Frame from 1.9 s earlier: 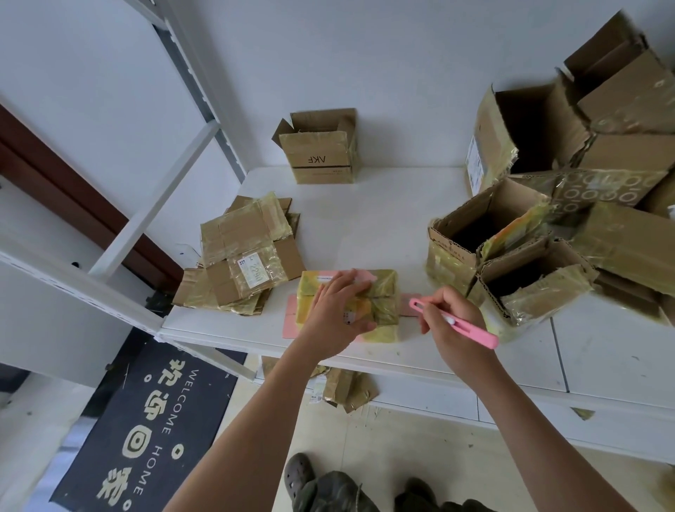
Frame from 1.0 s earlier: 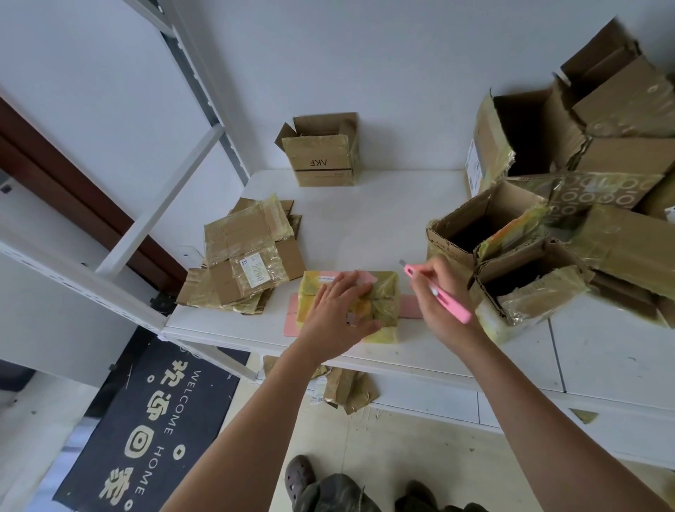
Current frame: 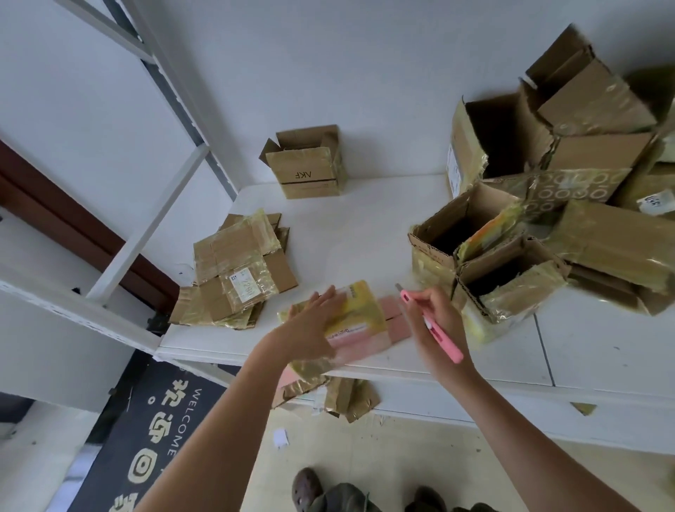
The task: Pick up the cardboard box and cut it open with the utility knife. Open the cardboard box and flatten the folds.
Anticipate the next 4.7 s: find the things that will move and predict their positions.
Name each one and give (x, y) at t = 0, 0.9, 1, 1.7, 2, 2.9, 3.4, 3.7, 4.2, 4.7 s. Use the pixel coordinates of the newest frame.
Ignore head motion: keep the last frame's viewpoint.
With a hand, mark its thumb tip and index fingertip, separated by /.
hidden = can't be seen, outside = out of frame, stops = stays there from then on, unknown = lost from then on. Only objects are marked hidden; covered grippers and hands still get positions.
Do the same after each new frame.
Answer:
pink cardboard box with yellow tape: (340, 329) (340, 328) (340, 328) (340, 327) (339, 329) (321, 330) (315, 333) (318, 330) (324, 331) (324, 331)
pink utility knife: (431, 326) (417, 303) (421, 307) (446, 323) (443, 337) (390, 319) stops
left hand: (335, 347)/(344, 287) (352, 343)/(343, 293) (352, 342)/(343, 293) (351, 341)/(343, 293) (352, 338)/(342, 292) (308, 310)/(291, 310) (304, 318)/(297, 323) (302, 316)/(295, 319) (303, 319)/(278, 300) (318, 317)/(289, 313)
right hand: (408, 302)/(407, 302) (389, 292)/(392, 301) (391, 295)/(398, 306) (413, 311)/(413, 320) (411, 326)/(414, 335) (331, 307)/(332, 286) (304, 322)/(329, 300) (315, 318)/(335, 317) (341, 329)/(344, 304) (338, 329)/(343, 301)

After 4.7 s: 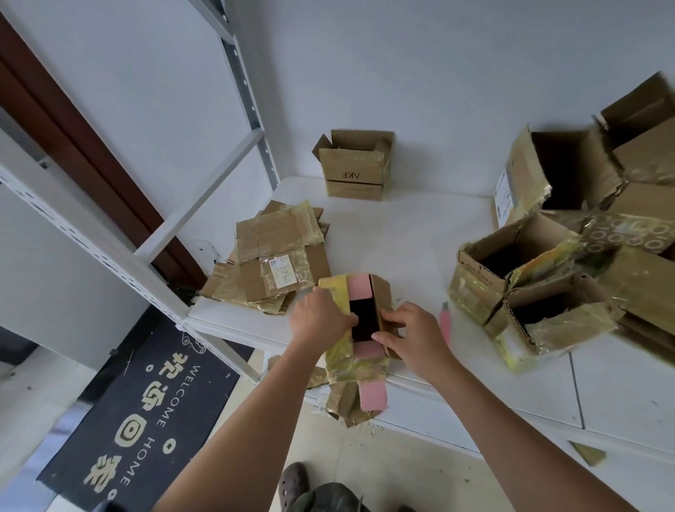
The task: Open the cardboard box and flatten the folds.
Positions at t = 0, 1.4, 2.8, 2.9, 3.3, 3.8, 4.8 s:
pink cardboard box with yellow tape: (358, 330) (370, 344) (363, 302) (366, 302) (370, 308) (348, 342) (362, 337)
left hand: (353, 315)/(325, 306) (366, 301)/(349, 302) (336, 294)/(301, 282) (337, 294)/(305, 275) (300, 308)/(312, 299) (316, 352)/(308, 349) (336, 353)/(324, 316)
right hand: (374, 330)/(381, 305) (390, 301)/(392, 297) (415, 277)/(425, 298) (419, 277)/(425, 297) (434, 303)/(413, 290) (365, 337)/(362, 309) (370, 351)/(377, 328)

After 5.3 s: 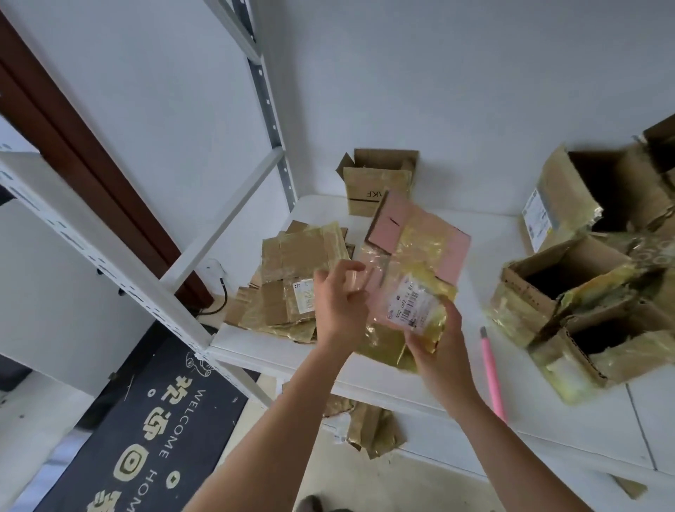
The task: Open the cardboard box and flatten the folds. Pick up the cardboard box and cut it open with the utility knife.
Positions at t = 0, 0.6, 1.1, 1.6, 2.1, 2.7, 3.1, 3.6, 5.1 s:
pink cardboard box with yellow tape: (409, 285) (304, 274) (291, 265) (291, 278) (292, 282) (296, 274) stops
pink utility knife: (491, 375) (491, 375) (491, 375) (491, 375) (491, 375) (491, 375) hidden hidden (472, 312)
small brown AKF cardboard box: (378, 177) (378, 177) (378, 177) (378, 177) (378, 177) (378, 177) (379, 185) (392, 190) (425, 354)
left hand: (353, 295)/(364, 269) (285, 290)/(274, 272) (259, 257)/(260, 246) (275, 291)/(264, 271) (298, 280)/(297, 256) (299, 226)/(297, 221) (332, 200)/(326, 197) (334, 207)/(330, 202) (408, 336)/(385, 304)
right hand: (406, 331)/(431, 297) (338, 290)/(353, 265) (309, 285)/(332, 267) (307, 298)/(332, 274) (309, 283)/(317, 262) (335, 238)/(331, 234) (373, 199)/(365, 172) (389, 192)/(393, 197) (440, 303)/(449, 305)

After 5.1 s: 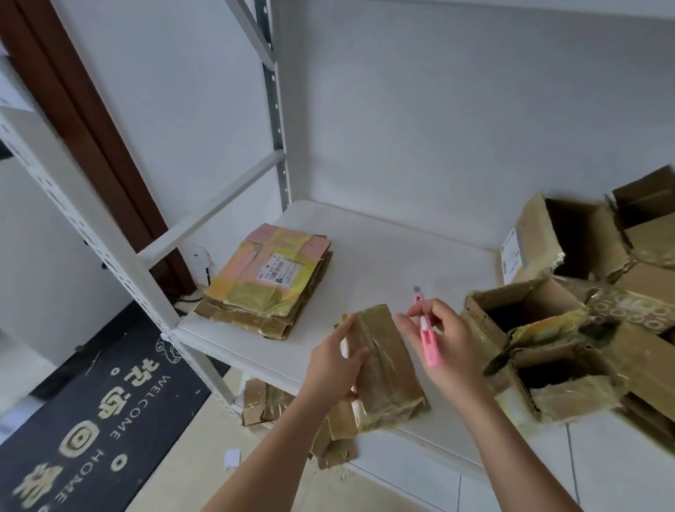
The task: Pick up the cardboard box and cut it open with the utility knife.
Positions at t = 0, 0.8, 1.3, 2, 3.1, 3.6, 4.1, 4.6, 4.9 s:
pink utility knife: (426, 329) (394, 337) (431, 426) (490, 415) (487, 389) (492, 418) (498, 419) (514, 407) (472, 409)
left hand: (367, 345)/(351, 312) (366, 344)/(351, 314) (366, 346)/(353, 314) (391, 356)/(386, 321) (397, 373)/(388, 328) (395, 373)/(388, 328) (393, 372)/(389, 326) (393, 378)/(394, 332) (367, 359)/(375, 332)
right hand: (397, 316)/(405, 319) (376, 323)/(376, 326) (398, 397)/(402, 413) (460, 370)/(457, 368) (447, 358)/(447, 369) (453, 385)/(452, 393) (459, 384)/(452, 388) (471, 368)/(469, 375) (449, 371)/(447, 372)

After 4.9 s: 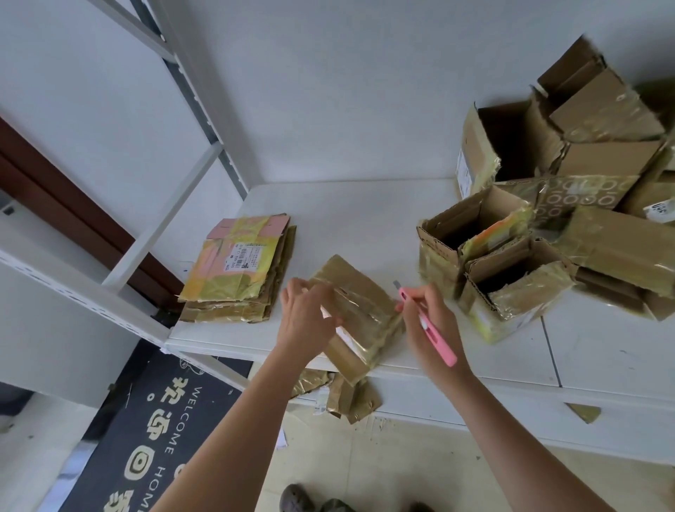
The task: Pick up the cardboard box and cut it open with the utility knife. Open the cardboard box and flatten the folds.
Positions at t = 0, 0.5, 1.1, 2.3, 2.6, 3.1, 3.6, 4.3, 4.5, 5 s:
pink utility knife: (427, 326) (447, 314) (431, 318) (447, 343) (417, 336) (416, 330) (344, 318) stops
small brown AKF cardboard box: (350, 317) (353, 334) (343, 324) (341, 322) (338, 323) (331, 324) (322, 318) (322, 320) (326, 318) (331, 316)
left hand: (337, 313)/(339, 287) (346, 337)/(358, 291) (358, 323)/(360, 290) (358, 325)/(359, 290) (356, 325)/(358, 289) (346, 322)/(349, 300) (318, 310)/(286, 274) (315, 309)/(288, 279) (316, 307)/(290, 279) (317, 306)/(296, 276)
right hand: (408, 300)/(408, 302) (425, 290)/(421, 288) (404, 304)/(400, 306) (414, 328)/(413, 337) (398, 322)/(399, 333) (432, 329)/(417, 304) (348, 309)/(345, 292) (324, 296)/(336, 296) (335, 283)/(352, 300) (310, 276)/(329, 251)

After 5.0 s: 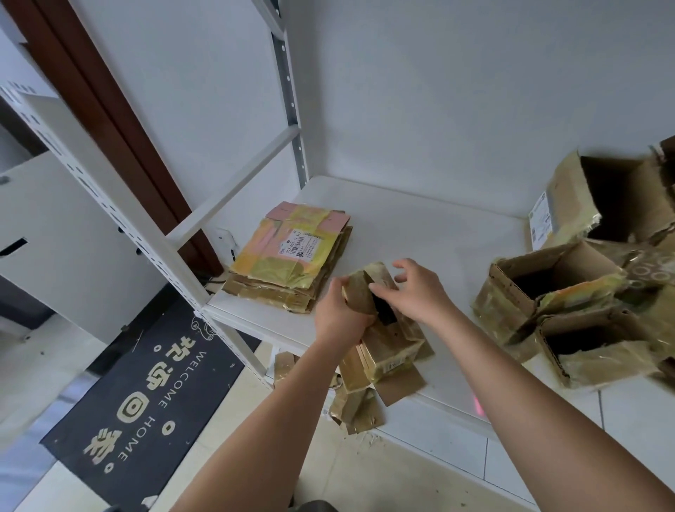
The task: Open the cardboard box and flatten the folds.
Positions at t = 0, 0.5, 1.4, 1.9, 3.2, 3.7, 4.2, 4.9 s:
small brown AKF cardboard box: (380, 329) (383, 324) (381, 327) (380, 330) (408, 315) (401, 316) (376, 304) (388, 357)
left hand: (368, 316)/(352, 280) (370, 318)/(351, 281) (396, 310)/(354, 282) (372, 313)/(349, 277) (389, 292)/(341, 256) (368, 314)/(347, 264) (344, 324)/(331, 318) (376, 380)/(371, 332)
right hand: (370, 285)/(391, 263) (401, 271)/(413, 287) (403, 326)/(412, 300) (400, 327)/(407, 300) (459, 297)/(459, 283) (448, 306)/(454, 263) (450, 329)/(414, 290) (407, 346)/(400, 315)

